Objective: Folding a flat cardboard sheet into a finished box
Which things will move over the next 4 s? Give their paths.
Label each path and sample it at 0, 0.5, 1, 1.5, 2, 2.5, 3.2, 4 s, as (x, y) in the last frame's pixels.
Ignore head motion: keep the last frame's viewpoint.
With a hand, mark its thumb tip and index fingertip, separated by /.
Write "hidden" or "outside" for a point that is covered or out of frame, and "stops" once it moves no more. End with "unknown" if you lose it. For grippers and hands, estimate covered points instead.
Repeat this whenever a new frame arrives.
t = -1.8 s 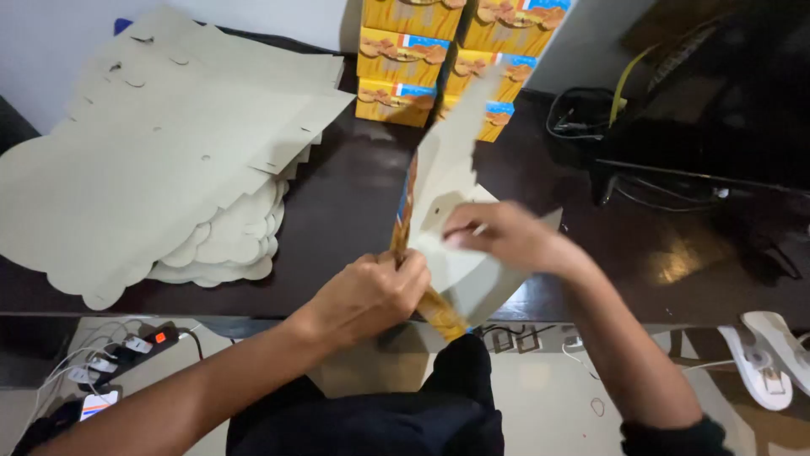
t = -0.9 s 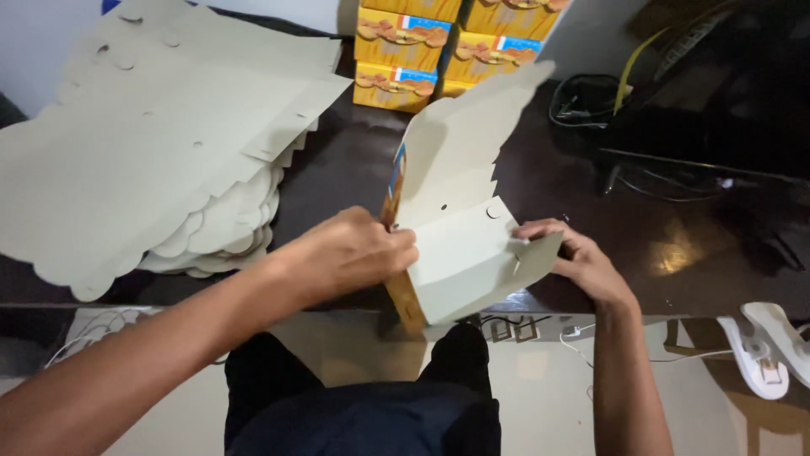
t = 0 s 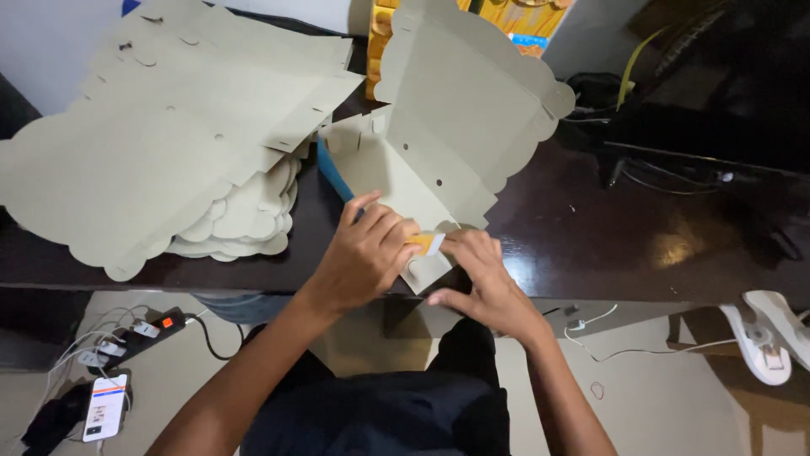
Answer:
yellow and blue cardboard martabak box: (430, 175) (430, 178) (425, 170) (432, 153) (407, 143) (432, 147) (447, 151) (454, 151)
left hand: (424, 247)/(414, 229) (401, 233)/(422, 217) (405, 234)/(429, 217) (412, 219)/(427, 209) (410, 221)/(438, 196) (411, 232)/(446, 206) (423, 253)/(459, 207) (442, 249)/(461, 214)
right hand: (429, 302)/(432, 250) (425, 284)/(423, 247) (437, 276)/(441, 245) (421, 264)/(413, 252) (425, 244)/(421, 240) (429, 260)/(426, 259) (431, 262)/(426, 261) (440, 259)/(426, 253)

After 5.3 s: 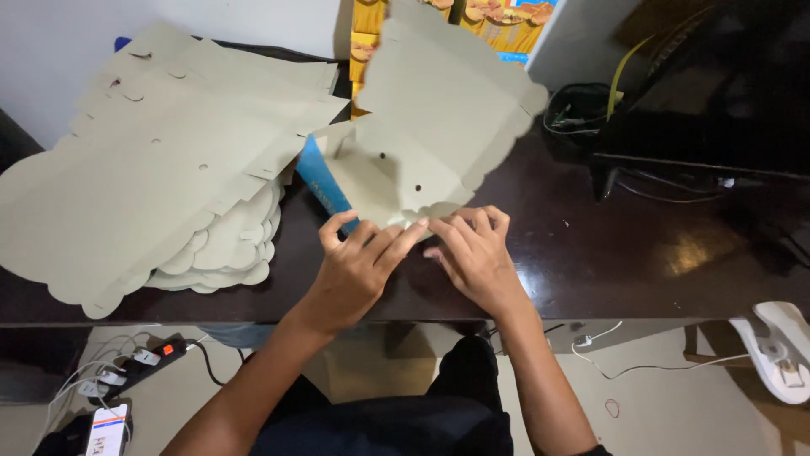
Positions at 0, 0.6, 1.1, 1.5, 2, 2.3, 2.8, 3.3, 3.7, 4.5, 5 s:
yellow and blue cardboard martabak box: (408, 167) (455, 190) (464, 190) (463, 193) (462, 201) (457, 189) (459, 180) (457, 186) (442, 191) (390, 198) (398, 202)
left hand: (404, 245)/(425, 220) (414, 267)/(424, 238) (407, 266)/(415, 240) (396, 246)/(383, 246) (424, 257)/(439, 248) (425, 244)/(429, 252) (426, 239)/(434, 241) (443, 245)/(451, 236) (472, 250)/(446, 237) (433, 247)/(404, 261) (441, 250)/(438, 258)
right hand: (429, 248)/(428, 224) (411, 251)/(395, 249) (398, 240)/(388, 245) (432, 239)/(431, 242) (463, 278)/(444, 260) (480, 248)/(461, 249) (487, 227)/(474, 226) (489, 234)/(463, 226) (442, 280)/(458, 261) (441, 284)/(436, 275) (450, 281)/(441, 277)

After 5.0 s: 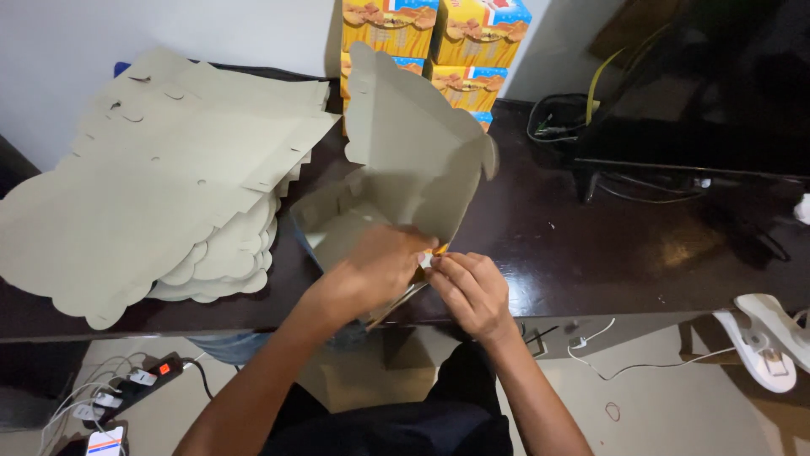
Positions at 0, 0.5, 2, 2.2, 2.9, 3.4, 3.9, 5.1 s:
yellow and blue cardboard martabak box: (386, 205) (386, 207) (420, 210) (420, 213) (436, 219) (455, 228) (447, 209) (427, 224)
left hand: (429, 249)/(426, 258) (432, 255)/(422, 262) (400, 267)/(411, 271) (419, 297)/(421, 264) (481, 205)/(491, 202) (499, 212)/(505, 208) (498, 230)/(493, 226) (491, 241)/(486, 242)
right hand: (437, 278)/(429, 274) (437, 278)/(435, 272) (452, 264)/(482, 244) (459, 264)/(484, 239) (502, 235)/(477, 230) (495, 243)/(519, 227) (514, 230)/(523, 226) (506, 234)/(512, 241)

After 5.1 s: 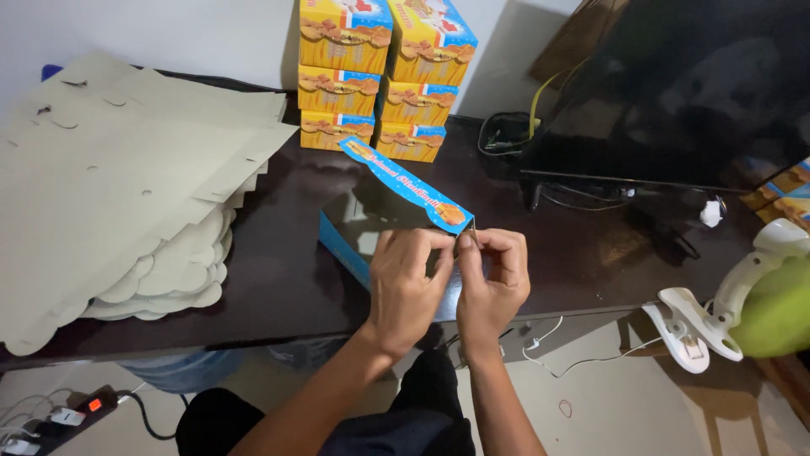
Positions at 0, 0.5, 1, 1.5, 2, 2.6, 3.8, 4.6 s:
yellow and blue cardboard martabak box: (392, 225) (382, 230) (386, 224) (386, 224) (373, 234) (370, 228) (354, 231) (344, 223)
left hand: (452, 240)/(448, 240) (448, 244)/(448, 241) (437, 228)/(436, 227) (428, 231)/(434, 226) (435, 252)/(437, 235) (439, 246)/(407, 213) (318, 244)/(266, 217) (431, 272)/(428, 218)
right hand: (466, 233)/(471, 240) (459, 234)/(463, 232) (443, 241)/(458, 231) (430, 252)/(456, 212) (437, 246)/(446, 223) (438, 245)/(443, 226) (404, 288)/(429, 243) (445, 252)/(450, 225)

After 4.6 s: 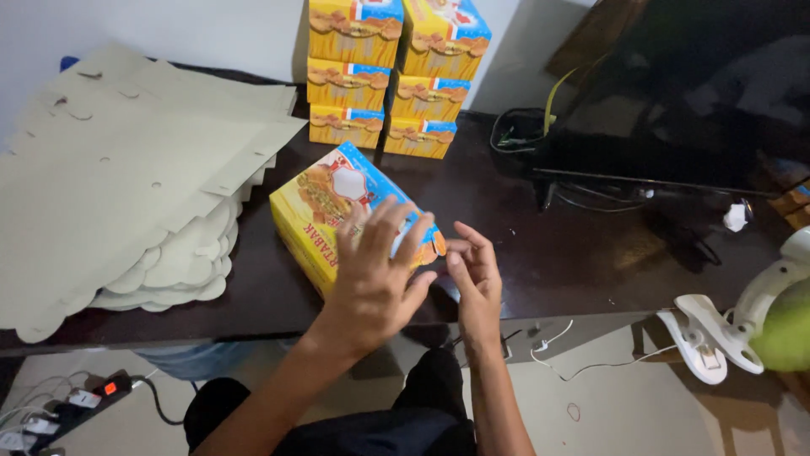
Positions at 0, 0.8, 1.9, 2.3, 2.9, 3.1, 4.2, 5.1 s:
yellow and blue cardboard martabak box: (348, 222) (352, 215) (319, 232) (325, 235) (324, 240) (329, 244) (339, 236) (346, 225)
left hand: (436, 275)/(434, 219) (475, 192)/(457, 184) (427, 178)/(425, 177) (436, 204)/(414, 205) (432, 234)/(417, 227) (432, 232)/(420, 244) (434, 235)/(444, 239) (440, 258)/(432, 248)
right hand: (452, 254)/(458, 226) (440, 222)/(465, 198) (433, 234)/(440, 241) (426, 246)/(440, 253) (430, 255)/(444, 267) (430, 254)/(446, 266) (444, 256)/(456, 261) (442, 250)/(454, 256)

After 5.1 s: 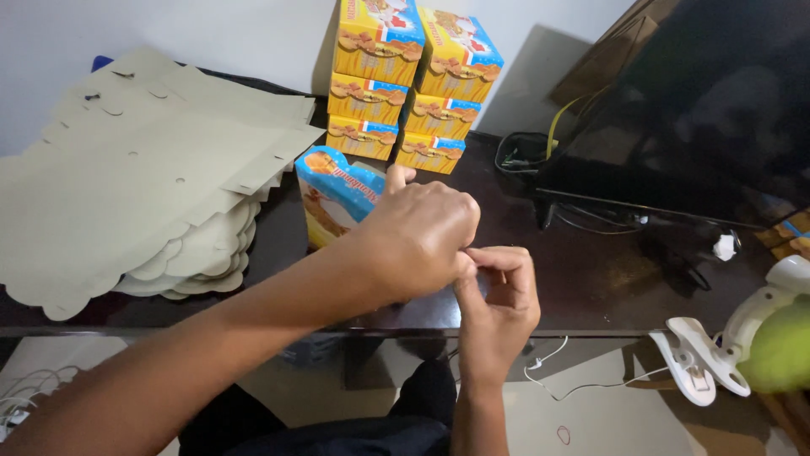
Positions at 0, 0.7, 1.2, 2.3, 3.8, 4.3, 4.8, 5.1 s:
yellow and blue cardboard martabak box: (370, 228) (372, 227) (379, 225) (395, 227) (394, 257) (392, 255) (407, 237) (404, 232)
left hand: (454, 264)/(447, 255) (449, 243)/(446, 232) (451, 235)/(444, 232) (333, 190)/(331, 170) (362, 211)/(360, 212) (357, 215)/(369, 199) (326, 201)/(324, 193) (375, 226)/(367, 236)
right hand: (458, 256)/(470, 262) (449, 253)/(470, 234) (441, 254)/(435, 241) (487, 237)/(499, 215) (446, 258)/(454, 220) (439, 239)/(440, 208) (456, 237)/(474, 218) (477, 231)/(463, 227)

